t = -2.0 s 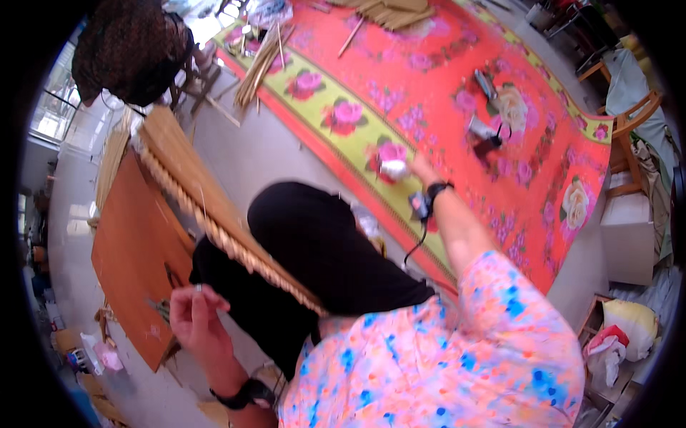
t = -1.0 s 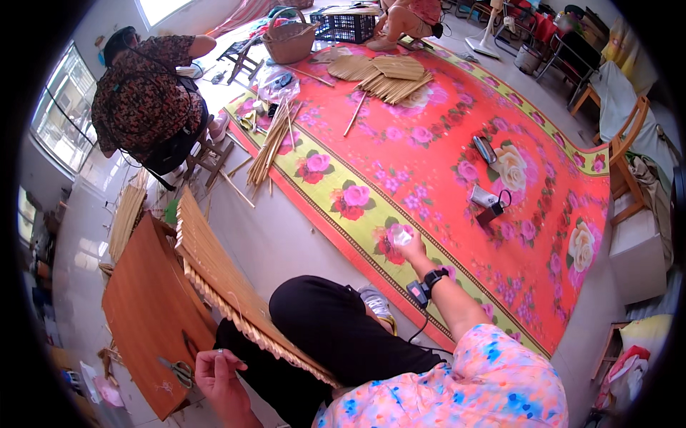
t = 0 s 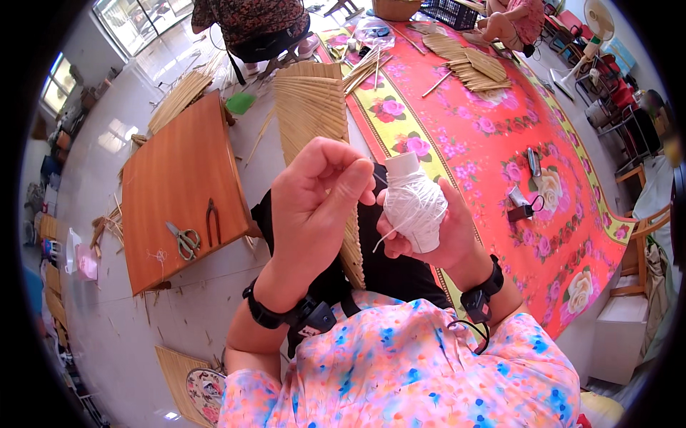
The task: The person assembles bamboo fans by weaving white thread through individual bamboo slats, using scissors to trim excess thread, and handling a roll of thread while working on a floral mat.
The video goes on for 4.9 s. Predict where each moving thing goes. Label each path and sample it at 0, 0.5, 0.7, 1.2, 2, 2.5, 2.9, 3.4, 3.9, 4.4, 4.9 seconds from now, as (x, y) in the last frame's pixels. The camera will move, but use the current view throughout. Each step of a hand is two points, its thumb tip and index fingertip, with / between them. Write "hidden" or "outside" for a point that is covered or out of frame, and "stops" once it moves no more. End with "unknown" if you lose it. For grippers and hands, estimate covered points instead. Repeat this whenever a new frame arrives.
roll of white thread: (414, 205) (409, 219) (405, 215) (398, 218) (474, 174) (446, 203) (444, 241) (439, 249) (437, 239) (436, 244) (436, 237)
left hand: (365, 165)/(363, 166) (378, 172)/(375, 180) (377, 177)/(374, 186) (379, 191)/(379, 198) (277, 174)/(256, 150) (301, 210)/(282, 184) (303, 212)/(285, 183) (303, 213)/(285, 184) (303, 210)/(285, 183) stops
right hand: (446, 172)/(381, 195) (434, 182)/(376, 204) (430, 181)/(375, 196) (430, 184)/(377, 194) (500, 162)/(461, 157) (459, 193)/(438, 196) (454, 232)/(438, 240) (451, 241)/(434, 247) (449, 233)/(431, 240) (448, 238)/(429, 243) (448, 231)/(429, 236)

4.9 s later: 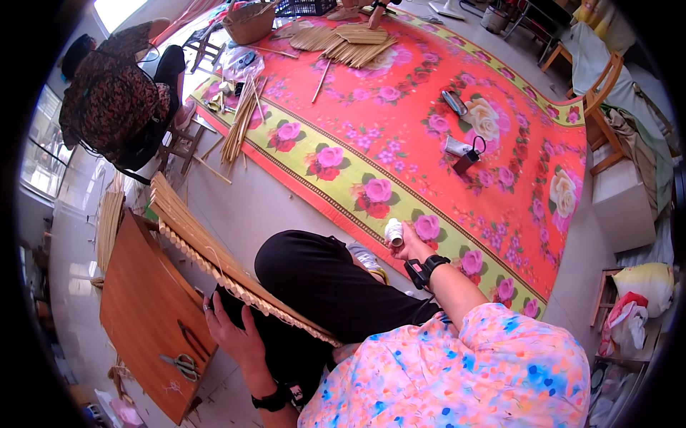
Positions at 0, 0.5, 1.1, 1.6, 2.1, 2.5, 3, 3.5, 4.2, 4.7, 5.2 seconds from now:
roll of white thread: (394, 232) (381, 207) hidden hidden hidden hidden hidden hidden hidden hidden hidden
length of white thread: hidden hidden hidden (369, 154) (357, 158) (357, 197) (349, 207) (258, 387) (199, 359) (209, 376) (213, 380)
left hand: (243, 307)/(214, 295) (249, 308)/(219, 294) (247, 307)/(219, 291) (245, 308)/(213, 298) (253, 340)/(227, 328) (258, 354)/(237, 342) (245, 302)/(218, 287) (326, 358)/(270, 316) (188, 353)/(209, 340) (177, 361)/(193, 339) (170, 357)/(184, 336)
right hand: (403, 220)/(387, 235) (388, 190)/(379, 203) (371, 171)/(366, 175) (382, 190)/(381, 193) (371, 166)/(370, 152) (359, 200)/(363, 197) (361, 182)/(355, 186) (283, 338)/(272, 333) (264, 340)/(247, 331) (283, 358)/(283, 362) (307, 364)/(304, 369)

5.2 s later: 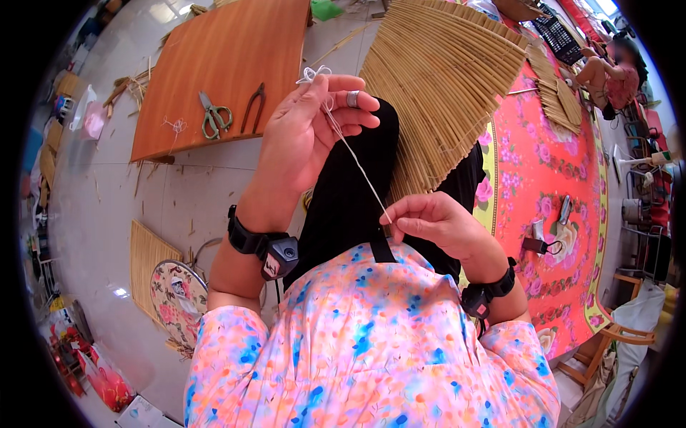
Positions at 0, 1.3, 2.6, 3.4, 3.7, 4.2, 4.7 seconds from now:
length of white thread: (341, 137) (441, 163) (304, 106) (340, 114) (370, 158) (437, 190) (349, 134)
sewing needle: hidden hidden (441, 196) (442, 201) (435, 194) (427, 143) (412, 78)
left hand: (315, 75)/(359, 82) (349, 107)/(345, 52) (220, 68)/(220, 70) (258, 59)/(261, 53) (319, 91)/(329, 69) (401, 186)/(403, 179) (371, 78)/(383, 88)
right hand: (400, 223)/(386, 224) (525, 227)/(494, 160) (456, 212)/(439, 185) (458, 210)/(441, 212) (451, 202)/(437, 206) (474, 180)/(438, 178) (391, 154)/(355, 127)

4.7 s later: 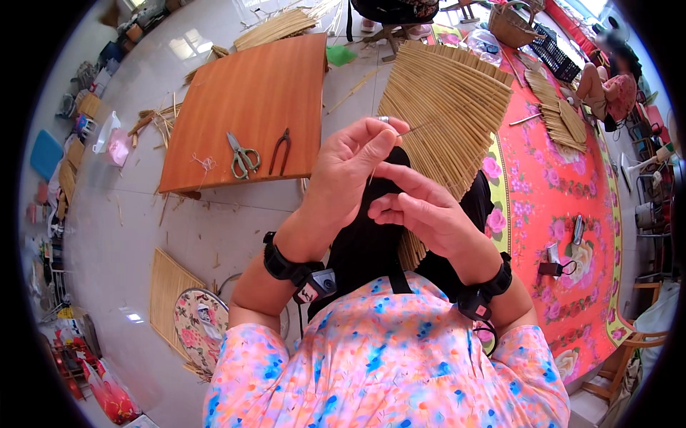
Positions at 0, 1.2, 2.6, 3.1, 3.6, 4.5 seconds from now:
green-handled scissors: (240, 156) (240, 156) (240, 156) (234, 149) (321, 89) (399, 227)
length of white thread: (371, 177) (425, 189) (387, 224) (395, 225) (378, 249) (406, 200)
left hand: (386, 130)/(395, 137) (418, 192)/(413, 190) (273, 153)/(260, 148) (259, 157)/(246, 161) (274, 146)/(284, 135) (370, 269)/(372, 244)
right hand: (405, 192)/(374, 170) (428, 201)/(435, 181) (559, 210)/(548, 210) (553, 215)/(546, 212) (478, 202)/(465, 199) (461, 198)/(456, 191)

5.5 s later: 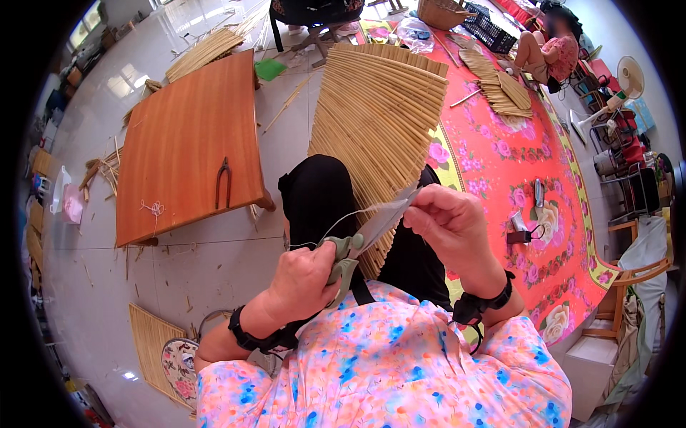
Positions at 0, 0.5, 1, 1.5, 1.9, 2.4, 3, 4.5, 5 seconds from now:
green-handled scissors: (358, 242) (356, 237) (353, 236) (355, 238) (353, 235) (353, 226) (360, 231) (338, 238) (207, 184)
length of white thread: (348, 216) (368, 205) (367, 205) (372, 211) (371, 211) (373, 194) (379, 205) (357, 256) (330, 232)
left hand: (338, 273)/(330, 259) (340, 266)/(334, 251) (334, 267)/(327, 247) (330, 265)/(330, 253) (331, 267)/(328, 248) (331, 260)/(331, 238) (332, 265)/(327, 240) (303, 326)/(353, 296) (223, 201)/(217, 200)
right hand: (407, 213)/(401, 206) (404, 215)/(397, 208) (405, 217)/(405, 210) (408, 219)/(397, 211) (409, 215)/(400, 205) (411, 209)/(402, 202) (415, 218)/(404, 207) (387, 209)/(375, 216) (453, 219)/(450, 230)

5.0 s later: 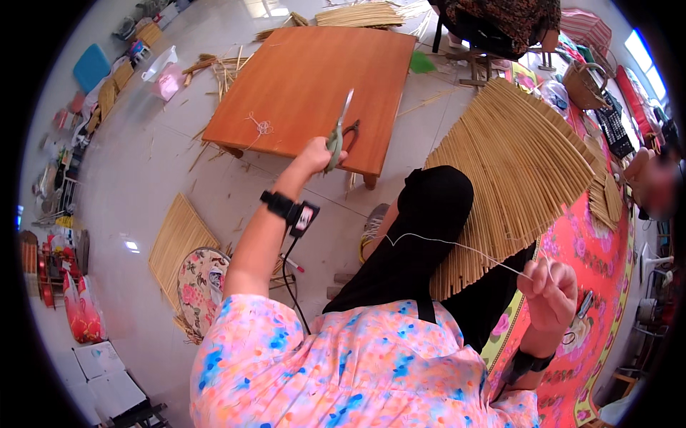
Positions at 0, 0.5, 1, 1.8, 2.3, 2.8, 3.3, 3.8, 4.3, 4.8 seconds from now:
green-handled scissors: (338, 133) (320, 128) stops
length of white thread: (456, 244) (455, 245) (487, 270) (459, 286) (490, 279) (418, 255) (454, 263) (477, 248) (501, 270) (347, 92)
sewing needle: hidden hidden hidden (509, 304) (488, 286) (467, 270) (478, 288) (551, 247) (559, 262) hidden
left hand: (345, 156)/(337, 152) (321, 140)/(311, 137) (471, 236)/(492, 203) (383, 186)/(404, 165) (484, 279)/(492, 266) (429, 169)/(427, 176) (468, 246)/(468, 238) (425, 233)/(439, 223) (449, 269)/(454, 266) (325, 28)/(326, 32)
right hand: (553, 288)/(544, 295) (534, 291)/(529, 296) (519, 292)/(508, 291) (523, 291)/(516, 290) (497, 276)/(486, 274) (486, 277)/(477, 275) (476, 261)/(466, 266) (550, 258)/(537, 260) (581, 267)/(567, 272) (582, 265)/(575, 264)

